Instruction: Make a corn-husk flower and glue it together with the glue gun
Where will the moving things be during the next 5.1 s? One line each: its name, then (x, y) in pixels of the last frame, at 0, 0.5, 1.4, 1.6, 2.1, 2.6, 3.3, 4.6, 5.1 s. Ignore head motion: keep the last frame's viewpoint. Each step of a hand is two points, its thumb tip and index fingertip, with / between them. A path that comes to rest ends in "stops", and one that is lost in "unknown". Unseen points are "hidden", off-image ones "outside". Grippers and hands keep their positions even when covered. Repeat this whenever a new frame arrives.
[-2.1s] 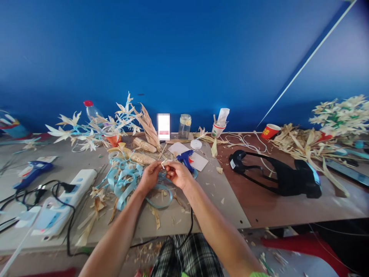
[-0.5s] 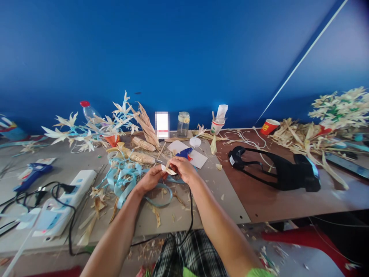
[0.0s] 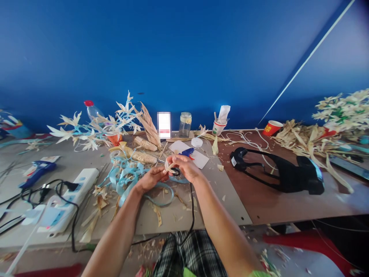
small corn-husk flower: (168, 167) (172, 176) (148, 154) (147, 152) (151, 152) (152, 154) (152, 156) (150, 155) (157, 159)
corn-husk strip: hidden hidden hidden hidden hidden hidden (166, 155) (172, 159) (162, 181)
left hand: (167, 171)/(171, 176) (171, 177)/(174, 184) (151, 158)/(152, 159) (150, 157)/(153, 155) (153, 158)/(154, 160) (154, 158)/(156, 159) (158, 159)/(156, 161) (159, 161)/(157, 162) (163, 165)/(161, 165)
right hand: (174, 157)/(169, 160) (166, 168)/(169, 170) (171, 157)/(172, 158) (173, 155)/(173, 161) (167, 168)/(163, 165) (166, 171)/(160, 171) (174, 155)/(171, 151) (173, 156)/(174, 159) (162, 172)/(163, 175)

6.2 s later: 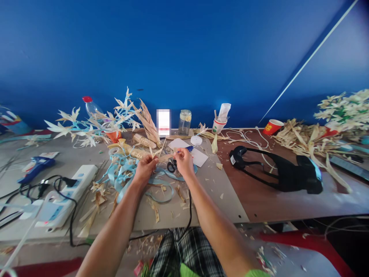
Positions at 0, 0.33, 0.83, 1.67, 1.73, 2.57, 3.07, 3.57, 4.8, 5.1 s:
small corn-husk flower: (153, 153) (150, 153) (149, 153) (146, 152) (145, 152) (144, 153) (146, 153) (146, 155) (155, 154) (157, 152)
black-handled scissors: (171, 165) (171, 165) (169, 165) (168, 157) (168, 157) (166, 165) (167, 165) (167, 165) (175, 155) (177, 153)
left hand: (158, 159)/(156, 160) (155, 156)/(154, 159) (153, 157)/(152, 161) (150, 155)/(148, 161) (150, 154)/(148, 160) (147, 154)/(142, 160) (152, 155)/(147, 160) (149, 154)/(144, 159) (158, 159)/(156, 162) (154, 156)/(155, 157)
right hand: (176, 152)/(177, 150) (173, 160)/(174, 157) (172, 165)/(173, 161) (169, 159)/(166, 157) (169, 157)/(166, 158) (164, 171)/(165, 170) stops

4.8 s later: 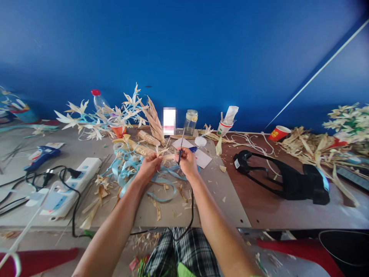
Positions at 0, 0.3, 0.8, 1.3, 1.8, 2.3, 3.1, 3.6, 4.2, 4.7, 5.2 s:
small corn-husk flower: (160, 152) (162, 150) (163, 149) (163, 150) (163, 153) (169, 160) (173, 162) (170, 152) (163, 147) (168, 150) (173, 153)
black-handled scissors: (180, 154) (183, 151) (181, 152) (182, 152) (182, 152) (180, 155) (181, 154) (192, 147) (173, 158) (184, 151) (184, 149)
left hand: (163, 156)/(160, 160) (159, 153)/(160, 155) (162, 157)/(164, 155) (162, 157)/(161, 154) (164, 160)/(162, 156) (167, 167)/(166, 162) (169, 171)/(167, 168) (169, 159)/(166, 156) (162, 154)/(159, 153) (168, 158)/(166, 156) (172, 160)/(170, 158)

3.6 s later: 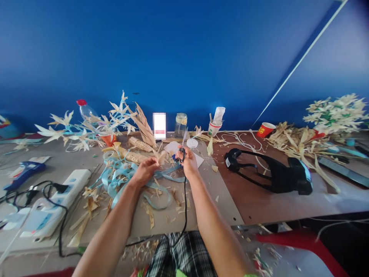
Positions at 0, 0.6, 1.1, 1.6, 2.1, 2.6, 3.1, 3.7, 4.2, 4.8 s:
small corn-husk flower: (162, 158) (155, 153) (159, 156) (165, 158) (164, 159) (155, 154) (157, 156) (150, 155) (154, 154) (144, 153)
black-handled scissors: (183, 151) (165, 164) (175, 156) (175, 154) (176, 154) (178, 153) (175, 156) (172, 157) (172, 156) (165, 165)
left hand: (161, 164)/(158, 162) (154, 160)/(151, 160) (160, 163)/(158, 162) (164, 166)/(163, 164) (161, 162)/(161, 162) (157, 160)/(156, 160) (163, 162)/(160, 164) (154, 159)/(150, 164) (158, 159)/(157, 162) (149, 156)/(145, 163)
right hand: (178, 152)/(180, 148) (158, 169)/(159, 161) (168, 157)/(173, 149) (169, 157)/(173, 150) (170, 157)/(174, 150) (173, 155)/(177, 149) (169, 157)/(174, 151) (164, 161)/(169, 152) (166, 160)/(169, 154) (160, 167)/(162, 162)

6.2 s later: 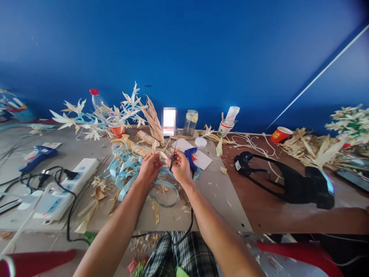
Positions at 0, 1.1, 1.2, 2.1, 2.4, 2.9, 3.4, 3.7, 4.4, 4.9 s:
black-handled scissors: (173, 158) (164, 162) stops
right hand: (167, 160)/(171, 151) (161, 167)/(161, 161) (160, 167)/(161, 161) (161, 165)/(161, 162) (161, 165)/(161, 162) (163, 165)/(163, 161) (159, 166)/(160, 164) stops

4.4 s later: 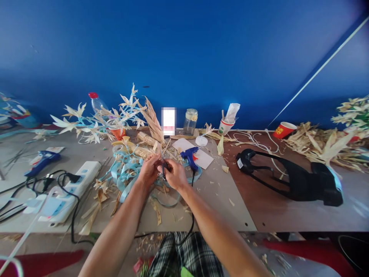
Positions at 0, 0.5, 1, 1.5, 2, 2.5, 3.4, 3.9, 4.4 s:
small corn-husk flower: (160, 150) (160, 150) (162, 152) (168, 155) (156, 148) (148, 149) (145, 149) stops
black-handled scissors: (163, 163) (163, 163) (178, 155) (180, 153) (170, 160) (164, 167) stops
left hand: (161, 154)/(157, 160) (161, 153)/(156, 161) (165, 156)/(159, 163) (171, 162)/(166, 165) (161, 152)/(157, 160) (154, 151)/(150, 158) (150, 149)/(148, 158) stops
right hand: (161, 167)/(161, 165) (161, 166)/(161, 165) (170, 157)/(174, 150) (174, 155)/(177, 150) (163, 163)/(167, 157) (161, 173)/(163, 166) (161, 173)/(163, 170) (160, 173)/(164, 175) (161, 171)/(164, 171)

